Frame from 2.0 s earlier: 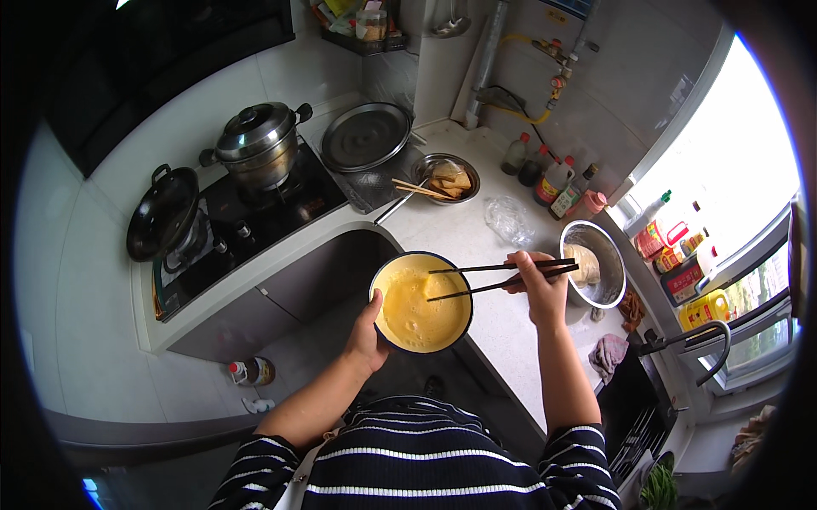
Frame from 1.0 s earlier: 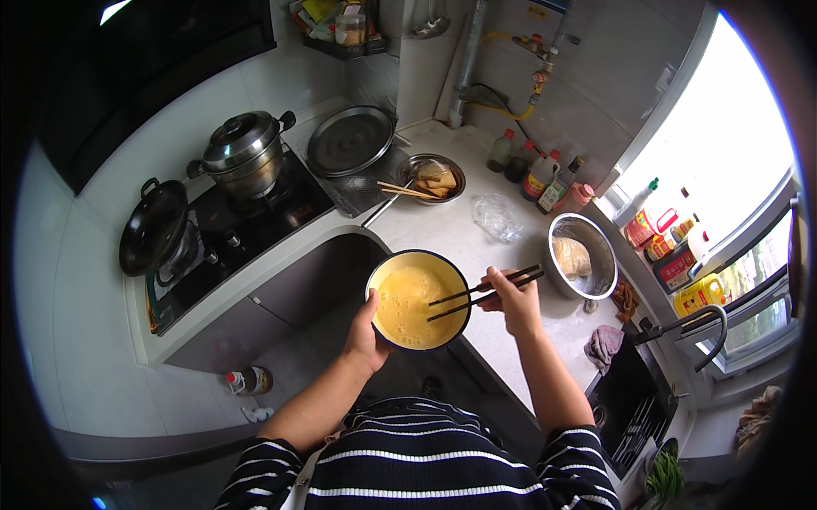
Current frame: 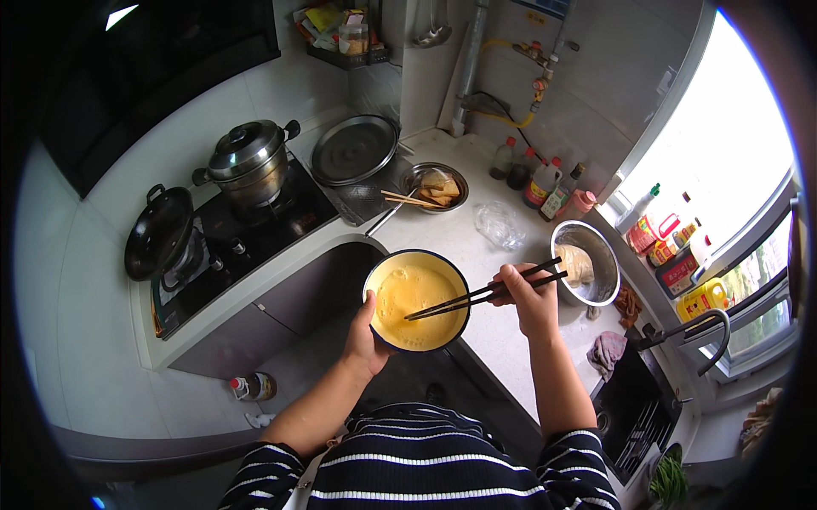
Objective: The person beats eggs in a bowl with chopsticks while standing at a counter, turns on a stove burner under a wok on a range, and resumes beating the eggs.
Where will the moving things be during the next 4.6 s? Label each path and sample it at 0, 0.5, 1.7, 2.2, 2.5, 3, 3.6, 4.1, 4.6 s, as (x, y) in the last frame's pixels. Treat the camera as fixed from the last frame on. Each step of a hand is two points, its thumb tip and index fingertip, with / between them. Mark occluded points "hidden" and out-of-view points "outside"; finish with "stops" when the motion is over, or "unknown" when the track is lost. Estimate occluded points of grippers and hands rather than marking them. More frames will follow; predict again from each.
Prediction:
enamel bowl of beaten eggs: (416, 301) (397, 300) (381, 308) (382, 305) (384, 308) (387, 311) (382, 310) (349, 301) (227, 296)
pair of black chopsticks: (486, 293) (491, 282) (463, 282) (456, 294) (445, 308) (442, 300) (447, 304) (418, 278) (262, 266)
left hand: (368, 291)/(398, 289) (348, 293)/(380, 288) (333, 304)/(363, 300) (337, 301)/(364, 297) (338, 304)/(366, 301) (341, 306)/(368, 303) (339, 306)/(365, 304) (302, 302)/(333, 295) (191, 306)/(220, 298)
right hand: (505, 266)/(498, 277) (504, 262)/(502, 264) (485, 255)/(481, 266) (467, 278)/(464, 284) (454, 287)/(451, 294) (462, 283)/(458, 290) (464, 286)/(460, 292) (427, 264)/(428, 268) (256, 249)/(263, 254)

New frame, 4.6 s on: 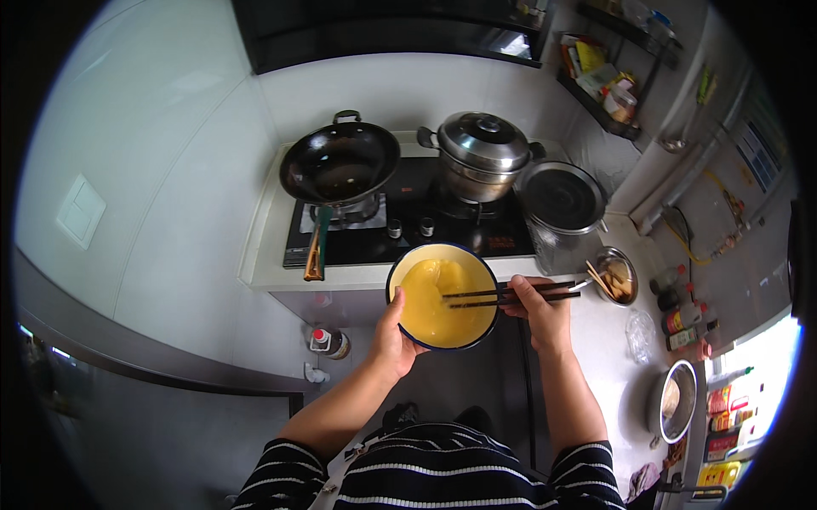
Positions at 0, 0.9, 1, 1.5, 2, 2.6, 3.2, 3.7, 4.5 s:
enamel bowl of beaten eggs: (443, 297) (328, 185) (321, 184) (315, 190) (305, 185) (357, 216) (369, 270) (361, 274) (362, 272)
pair of black chopsticks: (511, 296) (331, 223) (323, 225) (311, 236) (298, 233) (341, 271) (368, 316) (363, 321) (362, 318)
left hand: (397, 287)/(422, 289) (312, 202)/(329, 196) (309, 204)/(322, 199) (307, 215)/(314, 219) (299, 203)/(304, 195) (344, 239)/(354, 230) (366, 294)/(361, 282) (357, 299)/(359, 288) (359, 295)/(359, 282)
right hand: (517, 278)/(514, 283) (331, 236)/(323, 220) (322, 233)/(317, 217) (323, 240)/(305, 221) (397, 199)/(397, 197) (397, 232)/(408, 231) (387, 231)/(404, 226) (393, 239)/(398, 226) (394, 240)/(397, 226)

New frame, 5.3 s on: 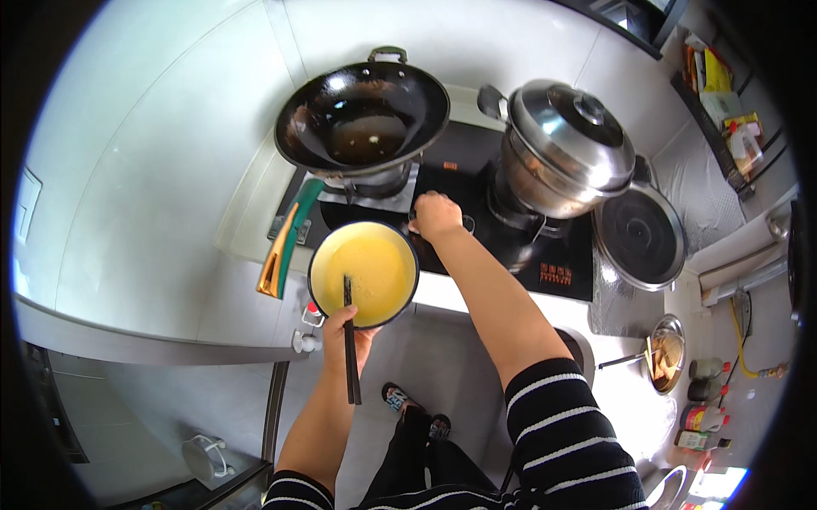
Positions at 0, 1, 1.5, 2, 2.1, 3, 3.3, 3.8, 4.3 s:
enamel bowl of beaten eggs: (364, 274) (395, 336) (374, 333) (360, 276) (360, 274) (360, 291) (380, 339) (415, 421) (392, 453)
pair of black chopsticks: (351, 339) (377, 411) (356, 403) (351, 334) (351, 333) (352, 355) (367, 414) (492, 487) (483, 484)
silver and black stove knob: (414, 217) (425, 231) (425, 231) (416, 215) (416, 213) (418, 224) stops
left hand: (353, 307)/(360, 285) (378, 373)/(397, 364) (361, 370)/(372, 339) (351, 303)/(360, 284) (352, 301)/(360, 282) (353, 323)/(361, 297) (368, 374)/(389, 367) (352, 445)/(397, 412) (329, 482)/(365, 440)
right hand: (414, 226)/(422, 212) (425, 455)/(391, 456) (436, 234)/(439, 214) (409, 217)/(420, 205) (410, 217)/(423, 205) (436, 244)/(437, 226) (374, 467)/(346, 456) (490, 483)/(497, 480) (491, 478)/(487, 471)

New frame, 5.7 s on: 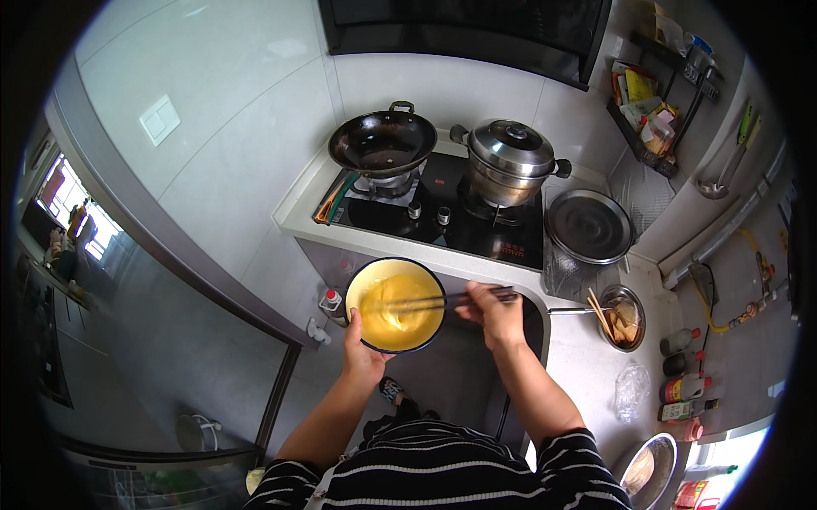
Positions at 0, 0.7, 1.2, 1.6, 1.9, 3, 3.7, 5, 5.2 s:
enamel bowl of beaten eggs: (396, 305) (394, 306) (401, 312) (404, 317) (407, 318) (417, 325) (416, 335) (408, 329) (409, 333)
pair of black chopsticks: (447, 301) (457, 295) (438, 308) (463, 307) (465, 281) (463, 318) (481, 331) (457, 352) (466, 337)
left hand: (351, 309)/(379, 302) (354, 311)/(379, 306) (362, 315)/(388, 310) (363, 318)/(389, 312) (362, 319)/(391, 312) (368, 320)/(399, 316) (365, 330)/(397, 327) (368, 300)/(398, 312) (366, 305)/(397, 314)
right hand: (473, 283)/(471, 289) (476, 283)/(473, 290) (449, 295)/(449, 299) (475, 285)/(470, 297) (497, 257)/(494, 267) (497, 287)/(491, 302) (501, 304)/(495, 318) (494, 341)/(481, 351) (512, 337)/(501, 342)

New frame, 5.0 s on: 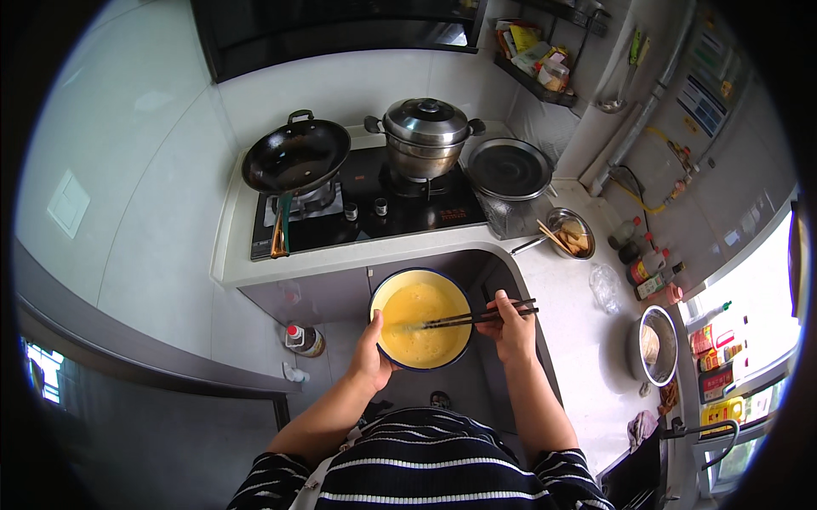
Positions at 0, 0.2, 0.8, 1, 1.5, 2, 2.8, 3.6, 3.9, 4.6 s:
pair of black chopsticks: (475, 316) (480, 298) (490, 304) (520, 299) (504, 293) (475, 316) (486, 308) (520, 306) (489, 311) (487, 302)
left hand: (375, 310)/(399, 309) (375, 316)/(399, 312) (383, 319)/(404, 314) (382, 315)/(406, 311) (387, 322)/(410, 316) (382, 325)/(406, 318) (382, 319)/(405, 312) (384, 318)/(410, 310) (381, 320)/(407, 314) (376, 319)/(400, 312)
right hand: (502, 290)/(494, 305) (520, 279)/(510, 288) (535, 280)/(523, 293) (544, 275)/(537, 282) (541, 273)/(530, 281) (514, 285)/(504, 300) (526, 275)/(515, 291) (536, 276)/(533, 281) (501, 285)/(496, 297) (499, 272)/(494, 284)

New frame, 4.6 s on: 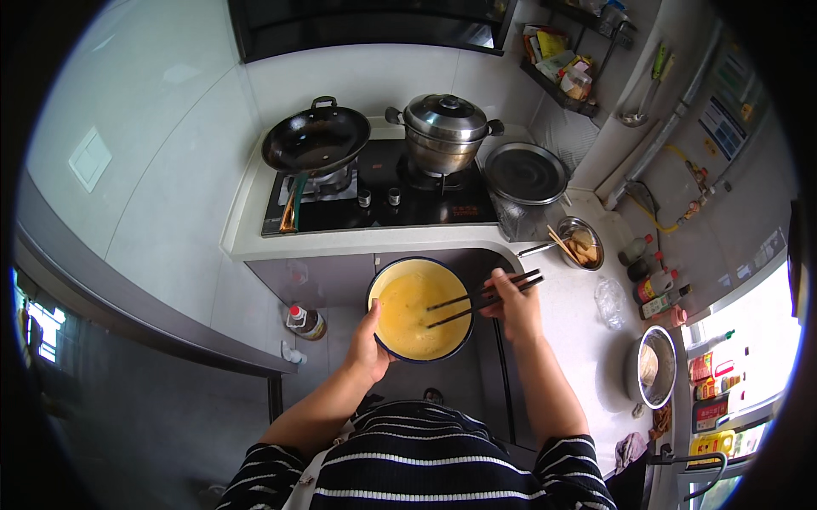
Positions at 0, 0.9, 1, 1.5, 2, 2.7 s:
pair of black chopsticks: (485, 297) (474, 301) (474, 299) (500, 295) (503, 276) (505, 278)
right hand: (500, 268)/(494, 280) (502, 269)/(495, 286) (510, 265)/(502, 283) (513, 265)/(511, 278) (533, 253)/(525, 262) (532, 254)/(525, 264)

